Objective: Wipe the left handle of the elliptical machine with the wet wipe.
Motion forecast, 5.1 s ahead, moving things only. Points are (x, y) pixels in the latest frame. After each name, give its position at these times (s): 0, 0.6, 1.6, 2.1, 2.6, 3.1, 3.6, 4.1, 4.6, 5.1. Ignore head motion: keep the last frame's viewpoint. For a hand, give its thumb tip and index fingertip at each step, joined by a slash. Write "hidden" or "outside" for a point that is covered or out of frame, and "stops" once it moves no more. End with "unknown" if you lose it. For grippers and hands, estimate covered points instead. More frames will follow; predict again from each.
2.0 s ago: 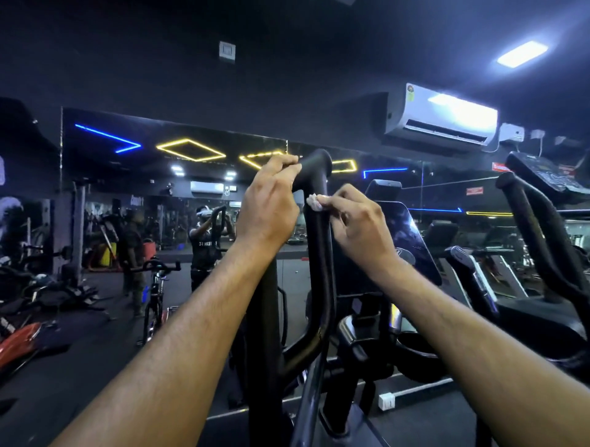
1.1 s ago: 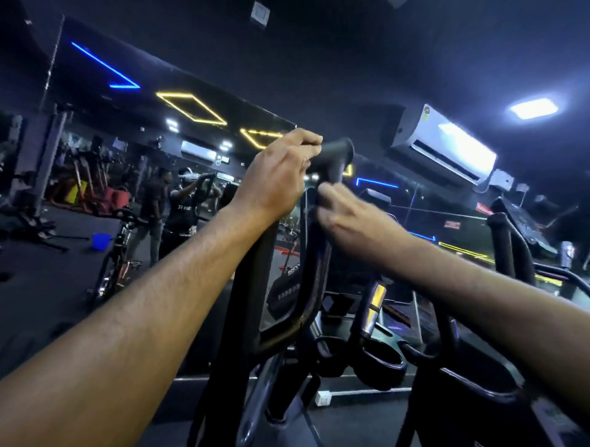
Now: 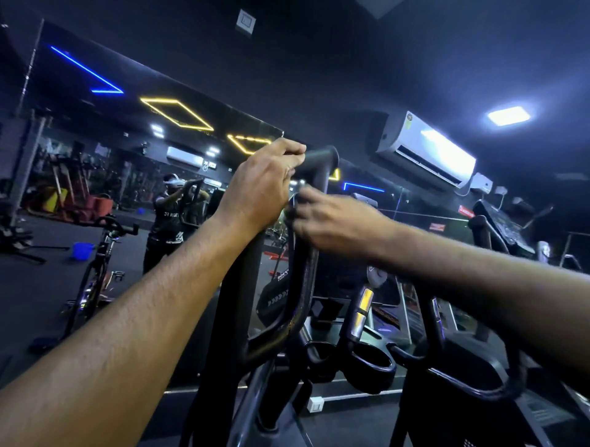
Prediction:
crumpled white wet wipe: (299, 186) hidden hidden (308, 225) (306, 305) (310, 303) (253, 364) (264, 334) (243, 362) (308, 213)
left hand: (289, 168)/(299, 153) (287, 169)/(298, 153) (258, 231)/(290, 203) (268, 232)/(288, 217) (254, 226)/(283, 213) (211, 281)/(229, 243) (203, 298)/(208, 269) (207, 300)/(213, 273) (205, 305)/(212, 277) (257, 238)/(245, 198)
right hand: (308, 221)/(313, 225) (300, 275)/(299, 280) (292, 318)/(280, 317) (326, 236)/(317, 220) (316, 318)/(312, 300) (315, 310)/(310, 293) (254, 349)/(254, 348) (270, 317)/(267, 320) (246, 377)/(254, 354) (315, 216)/(314, 198)

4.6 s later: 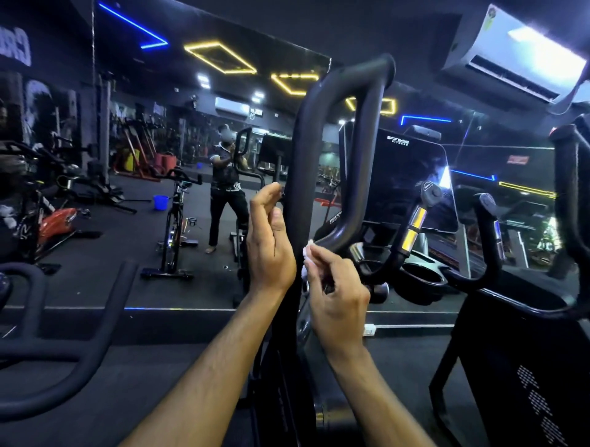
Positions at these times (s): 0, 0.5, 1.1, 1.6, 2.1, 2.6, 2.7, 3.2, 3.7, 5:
crumpled white wet wipe: (307, 253) (360, 121) hidden hidden hidden (386, 76) (380, 84) (396, 124) (370, 191) (314, 290)
left hand: (274, 210)/(277, 187) (313, 151)/(300, 115) (318, 144)/(298, 106) (326, 140)/(270, 82) (329, 135)/(283, 71) unknown
right hand: (310, 264)/(316, 247) (367, 123)/(365, 106) (314, 106)/(301, 106) (316, 92)/(304, 92) (399, 76)/(390, 58) (393, 88)/(390, 72) (386, 104)/(381, 86) (403, 132)/(398, 115) (376, 207)/(374, 188) (328, 283)/(326, 269)

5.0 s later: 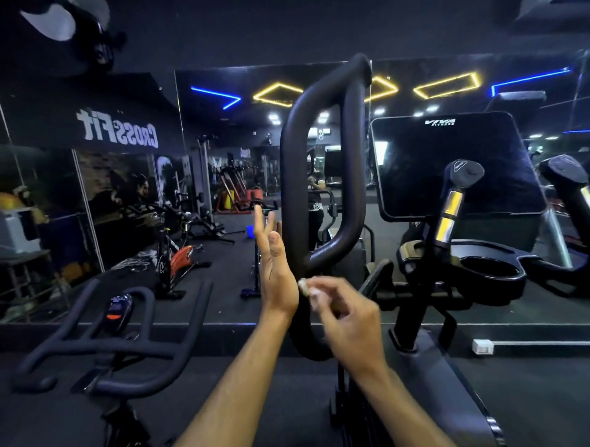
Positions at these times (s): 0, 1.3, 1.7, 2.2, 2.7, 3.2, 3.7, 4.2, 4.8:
crumpled white wet wipe: (307, 288) (305, 334) (328, 328) (319, 343) (308, 317) (308, 321) (297, 294) (278, 294) (279, 254)
left hand: (271, 234)/(257, 210) (267, 294)/(288, 278) (266, 309)/(292, 294) (265, 307)/(294, 296) (255, 288)/(282, 275) (255, 294)/(283, 281) (253, 278)/(283, 266) (244, 294)/(281, 283) (231, 264)/(267, 254)
right hand: (323, 281)/(316, 267) (318, 342)/(310, 328) (339, 333)/(330, 325) (325, 338)/(310, 330) (312, 324)/(311, 311) (316, 332)/(310, 321) (308, 304)/(302, 290) (293, 307)/(293, 305) (297, 264)/(288, 254)

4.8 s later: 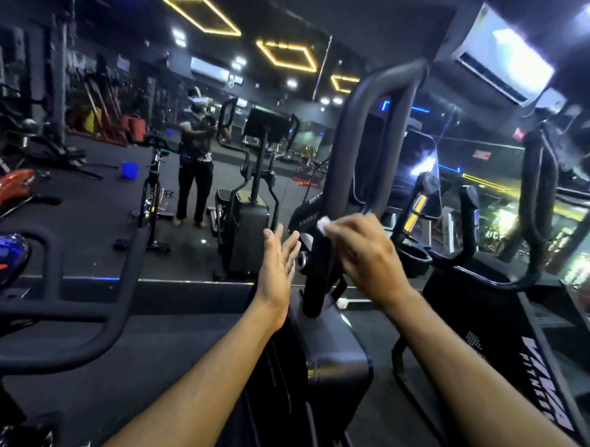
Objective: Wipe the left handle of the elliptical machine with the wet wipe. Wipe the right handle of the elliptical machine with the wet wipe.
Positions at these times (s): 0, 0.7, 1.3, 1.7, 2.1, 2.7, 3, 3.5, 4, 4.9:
crumpled white wet wipe: (324, 225) (348, 221) (407, 123) (292, 207) (252, 233) (280, 240) (292, 239) (307, 228) (312, 220) (366, 84)
left hand: (272, 226)/(284, 219) (317, 180)/(319, 176) (355, 119)/(340, 98) (299, 165)/(315, 162) (250, 230)/(257, 221) (285, 237)/(284, 234) (298, 235)/(300, 234) (314, 226)/(313, 224) (321, 217)/(320, 211) (374, 135)/(394, 139)
right hand: (342, 236)/(334, 226) (355, 233)/(347, 224) (411, 136)/(407, 124) (296, 212)/(291, 201) (256, 234)/(256, 230) (282, 238)/(284, 238) (295, 239)/(296, 237) (308, 229)/(309, 227) (310, 220)/(316, 221) (357, 82)/(362, 80)

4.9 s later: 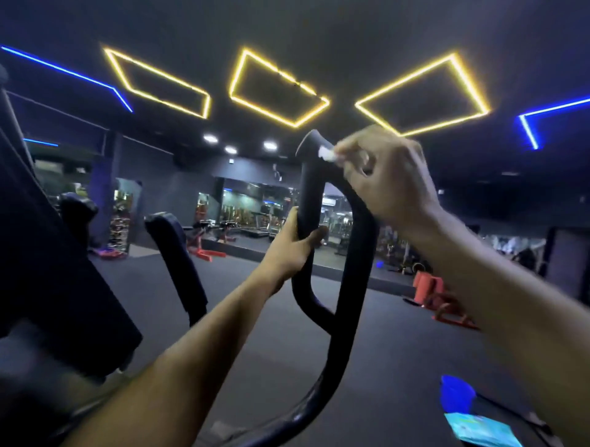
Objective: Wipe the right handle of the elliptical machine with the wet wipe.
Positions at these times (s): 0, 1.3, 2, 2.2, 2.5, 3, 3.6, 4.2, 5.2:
crumpled white wet wipe: (328, 154) hidden (310, 126) (328, 179) (331, 199) (329, 194) (315, 232) (320, 240) (317, 222)
left hand: (329, 227)/(315, 221) (325, 226)/(309, 218) (290, 205)/(323, 220) (294, 204)/(324, 216) (292, 203)/(326, 223) (297, 208)/(326, 214) (290, 205)/(325, 223) (290, 204)/(329, 223) (292, 209)/(329, 225)
right hand: (346, 160)/(339, 154) (298, 143)/(296, 149) (313, 116)/(307, 113) (336, 171)/(344, 174) (333, 197)/(336, 205) (318, 208)/(330, 191) (315, 242)/(315, 232) (321, 258)/(322, 231) (324, 226)/(315, 222)

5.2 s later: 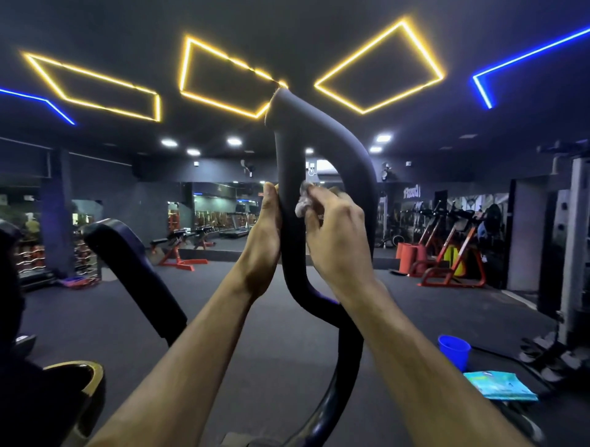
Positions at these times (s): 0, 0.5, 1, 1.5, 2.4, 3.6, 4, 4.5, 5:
crumpled white wet wipe: (303, 200) (308, 266) (310, 291) (312, 281) (311, 276) hidden (306, 170) (306, 173) (316, 168)
left hand: (270, 188)/(317, 201) (280, 196)/(315, 209) (277, 203)/(312, 207) (279, 199)/(311, 203) (277, 199)/(300, 188) (278, 191)/(305, 198) (276, 192)/(299, 186) (274, 191)/(301, 187) (271, 189)/(308, 190)
right hand: (312, 203)/(301, 200) (311, 269)/(301, 256) (315, 300)/(305, 277) (339, 284)/(337, 293) (330, 282)/(321, 285) (333, 223)/(342, 226) (317, 143)/(331, 155) (337, 170)/(337, 194) (334, 167)/(326, 162)

